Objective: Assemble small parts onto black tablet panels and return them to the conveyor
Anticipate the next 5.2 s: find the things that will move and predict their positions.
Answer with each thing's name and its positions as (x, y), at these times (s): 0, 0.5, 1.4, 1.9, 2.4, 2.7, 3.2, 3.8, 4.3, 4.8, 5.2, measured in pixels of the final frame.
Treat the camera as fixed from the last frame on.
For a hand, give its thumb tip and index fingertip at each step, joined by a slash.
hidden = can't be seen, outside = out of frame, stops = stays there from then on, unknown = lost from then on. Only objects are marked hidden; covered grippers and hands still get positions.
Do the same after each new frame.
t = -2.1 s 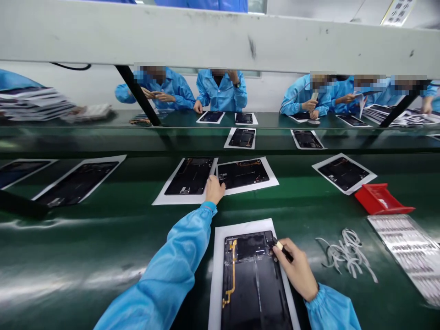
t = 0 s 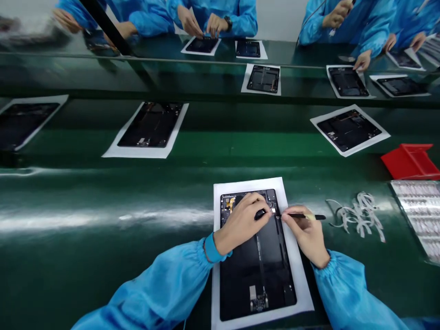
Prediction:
black tweezers with yellow tape: (307, 216) (304, 219) (301, 216) (305, 218) (304, 218) (315, 212) (271, 298) (278, 321) (300, 259) (381, 230) (291, 250)
white backing strip: hidden hidden hidden hidden hidden hidden hidden (264, 273) (278, 266) (363, 218) hidden
left hand: (269, 213)/(270, 215) (265, 216)/(268, 219) (264, 213)/(267, 216) (265, 213)/(267, 217) (266, 212)/(271, 211) (259, 218)/(258, 211) (251, 296)/(246, 300) (259, 291)/(268, 290) outside outside (260, 215)/(257, 215)
right hand: (284, 215)/(284, 214) (285, 215)/(283, 218) (280, 215)/(280, 216) (286, 215)/(285, 217) (285, 215)/(285, 216) (306, 206)/(297, 209) (264, 281)/(248, 270) (286, 297)/(265, 280) (298, 258)/(287, 257) (373, 227)/(369, 220) (295, 245)/(283, 233)

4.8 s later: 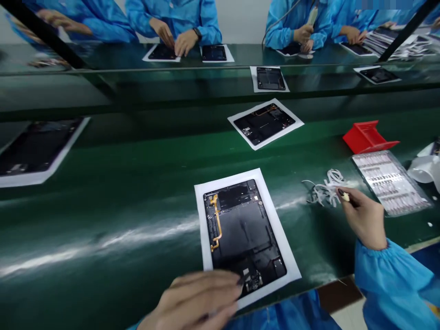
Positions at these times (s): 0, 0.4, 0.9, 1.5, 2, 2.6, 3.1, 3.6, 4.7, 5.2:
black tablet panel on white sheet: (243, 237) (243, 237) (243, 237) (243, 237) (243, 237) (239, 237) (158, 176) (149, 130) (93, 130) (93, 130)
black tablet panel on white sheet: (265, 123) (265, 123) (265, 123) (265, 123) (265, 123) (265, 123) (265, 123) (265, 123) (210, 122) (236, 218)
black tweezers with yellow tape: (345, 196) (273, 229) (263, 238) (266, 276) (255, 221) (264, 214) (272, 206) (272, 204) (277, 201) (282, 191)
left hand: (227, 313)/(242, 297) (242, 205)/(240, 205) (242, 205)/(240, 205) (242, 206)/(239, 199) (199, 247)/(196, 244) (207, 267)/(210, 274) (133, 201)/(116, 194) (125, 138)/(121, 134) (193, 136)/(197, 137) unknown
right hand: (339, 195)/(337, 190) (276, 224)/(265, 217) (271, 231)/(255, 225) (260, 254)/(249, 250) (257, 214)/(241, 211) (262, 210)/(252, 204) (269, 200)/(259, 193) (269, 200)/(259, 194) (272, 195)/(261, 195) (266, 196)/(265, 195)

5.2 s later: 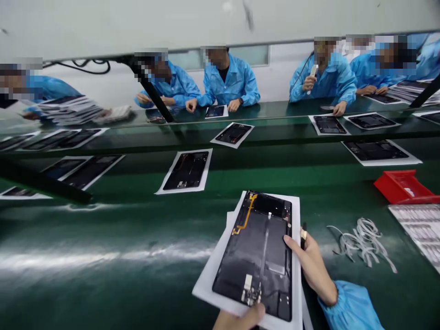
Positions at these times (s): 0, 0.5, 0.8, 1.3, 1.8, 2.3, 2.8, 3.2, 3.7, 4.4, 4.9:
black tablet panel on white sheet: (258, 254) (266, 279) stops
black tweezers with yellow tape: (304, 234) (304, 243) (309, 239) (308, 241) (311, 236) (302, 238) (301, 238) (312, 240) (304, 243) (309, 241) (310, 244)
right hand: (288, 236)/(287, 235) (294, 247)/(293, 242) (301, 234)/(291, 243) (293, 239)/(292, 239) (294, 233)/(296, 234) (287, 236)/(286, 239) (286, 238)/(286, 239) (295, 239)/(294, 240) (288, 242)/(286, 241) (293, 240)/(291, 240) (294, 242)/(292, 241)

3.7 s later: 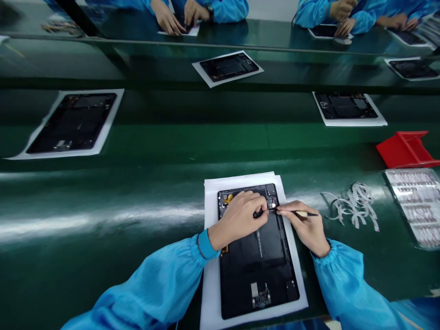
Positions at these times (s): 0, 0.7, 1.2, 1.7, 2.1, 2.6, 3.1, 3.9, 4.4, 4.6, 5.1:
black tweezers with yellow tape: (300, 214) (305, 211) (305, 214) (322, 210) (298, 240) (267, 328) outside (294, 291) (391, 223) (385, 215) (279, 255)
white backing strip: hidden hidden hidden hidden hidden (258, 272) (269, 272) (275, 280) (374, 206) (366, 193) (346, 173)
left hand: (262, 211)/(261, 215) (263, 211)/(262, 215) (266, 209)/(264, 213) (261, 211)/(261, 211) (261, 228)/(258, 231) (258, 310)/(252, 305) (268, 316)/(279, 305) outside/(262, 322) unknown
right hand: (281, 212)/(279, 211) (287, 210)/(285, 210) (288, 212)/(286, 210) (306, 206)/(300, 206) (284, 233)/(277, 224) (268, 303)/(249, 285) (289, 312)/(273, 291) (296, 278)/(286, 283) (376, 222)/(374, 214) (381, 218)/(379, 210) (285, 249)/(268, 238)

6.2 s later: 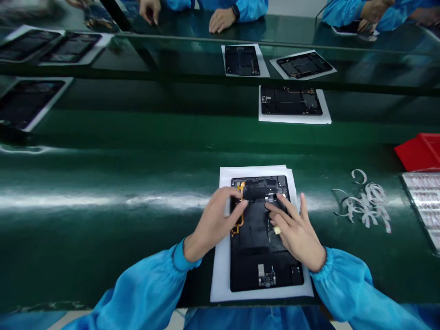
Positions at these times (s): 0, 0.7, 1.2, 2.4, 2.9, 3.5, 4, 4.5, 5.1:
black tablet panel on white sheet: (264, 233) (263, 245) (197, 133) (163, 101) stops
black tablet panel on white sheet: (291, 101) (291, 101) (291, 101) (272, 99) (276, 194) (258, 241) stops
black tweezers with yellow tape: (276, 230) (296, 221) (300, 206) (301, 210) (329, 200) (311, 200) (315, 216) (311, 211) (305, 208)
left hand: (243, 203)/(240, 200) (223, 245)/(228, 250) (184, 139)/(176, 137) (249, 109)/(247, 110) (275, 242)/(272, 215) (259, 266)/(266, 262) (279, 204)/(280, 207) (272, 205)/(273, 209) (271, 205)/(272, 209)
right hand: (278, 222)/(268, 222) (294, 221)/(291, 224) (295, 204)/(294, 212) (294, 204)/(292, 214) (312, 190)/(304, 190) (295, 200)/(296, 202) (299, 210)/(295, 215) (293, 207)/(292, 209) (287, 206)/(288, 207)

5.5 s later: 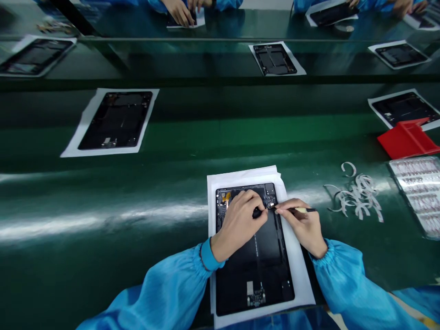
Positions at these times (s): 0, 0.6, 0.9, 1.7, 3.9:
black tweezers with yellow tape: (298, 210) (306, 212) (318, 207) (286, 227) hidden
left hand: (262, 209)/(262, 214) (264, 209)/(263, 214) (257, 210)/(257, 205) (253, 211)/(251, 207) unknown
right hand: (280, 209)/(280, 211) (287, 210)/(288, 212) (310, 201)/(301, 205) (279, 225)/(273, 231) unknown

